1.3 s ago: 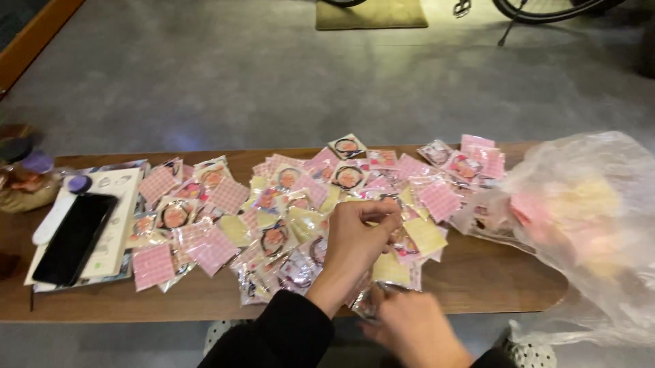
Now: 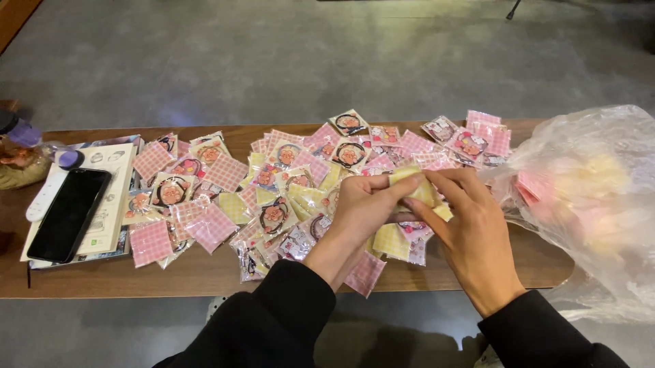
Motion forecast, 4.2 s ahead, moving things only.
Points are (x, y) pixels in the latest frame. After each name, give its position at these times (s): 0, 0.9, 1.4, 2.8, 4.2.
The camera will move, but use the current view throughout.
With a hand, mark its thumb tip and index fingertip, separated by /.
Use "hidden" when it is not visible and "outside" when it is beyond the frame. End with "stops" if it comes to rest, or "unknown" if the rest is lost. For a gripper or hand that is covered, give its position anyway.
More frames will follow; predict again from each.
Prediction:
yellow checkered plastic packet: (411, 187) (414, 184) (419, 186) (431, 192) (426, 193)
left hand: (423, 179)/(424, 186) (421, 184)/(418, 202) (428, 190)/(402, 217) (414, 195)/(414, 193) (428, 194)/(419, 187)
right hand: (412, 202)/(423, 176) (428, 198)/(432, 184) (427, 198)/(430, 186) (462, 166)/(442, 160) (458, 166)/(449, 176)

